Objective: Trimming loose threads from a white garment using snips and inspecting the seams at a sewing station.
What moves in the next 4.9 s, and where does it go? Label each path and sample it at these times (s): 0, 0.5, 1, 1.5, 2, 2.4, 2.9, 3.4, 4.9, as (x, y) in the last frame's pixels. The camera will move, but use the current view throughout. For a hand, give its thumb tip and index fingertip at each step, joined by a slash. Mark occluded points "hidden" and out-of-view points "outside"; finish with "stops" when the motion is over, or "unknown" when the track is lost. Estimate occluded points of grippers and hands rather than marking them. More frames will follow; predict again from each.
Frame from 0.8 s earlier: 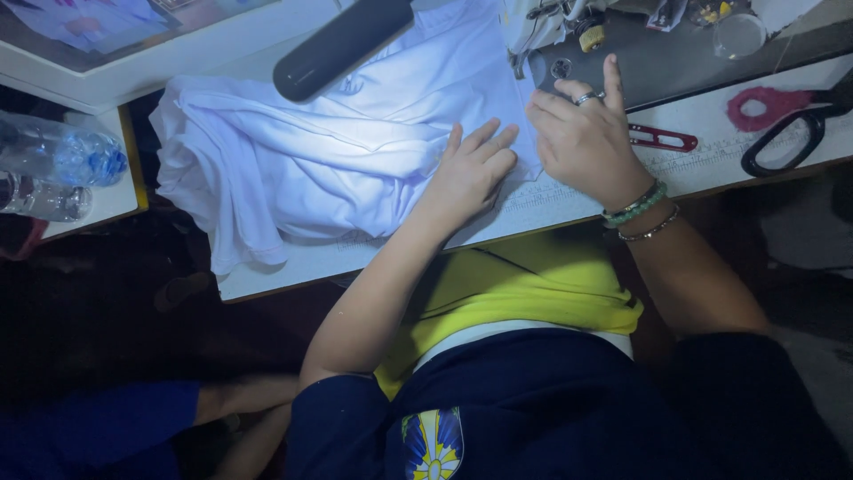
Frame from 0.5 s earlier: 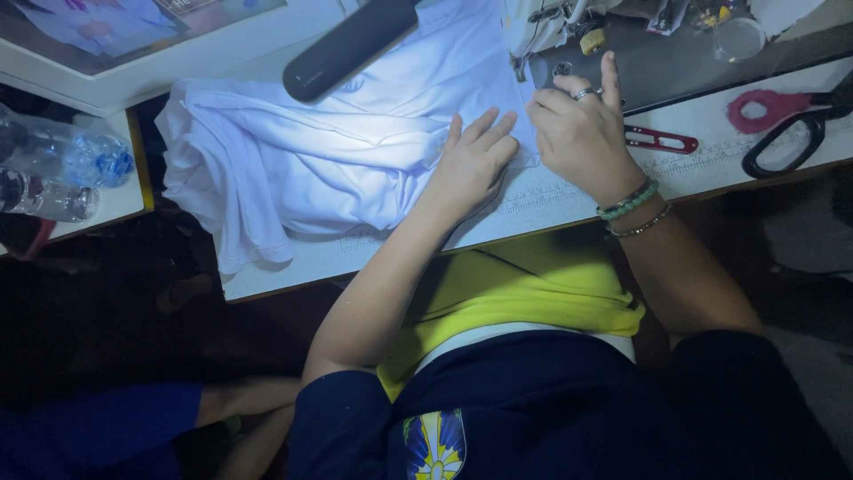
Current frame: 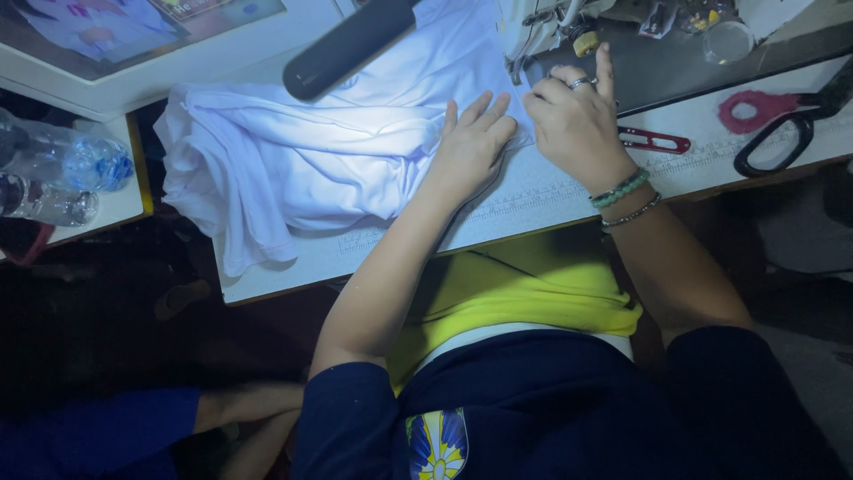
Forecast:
left hand: (499, 139)/(504, 136) (497, 132)/(501, 130) (515, 162)/(514, 165) (509, 190)/(516, 176) (478, 191)/(475, 195) (505, 221)/(506, 225) (500, 135)/(493, 88) (507, 98)/(514, 46) (523, 115)/(516, 40)
right hand: (543, 103)/(535, 113) (549, 108)/(525, 98) (543, 163)/(524, 142) (546, 169)/(524, 164) (549, 170)/(525, 167) (548, 186)/(524, 168) (543, 195)/(527, 171) stops

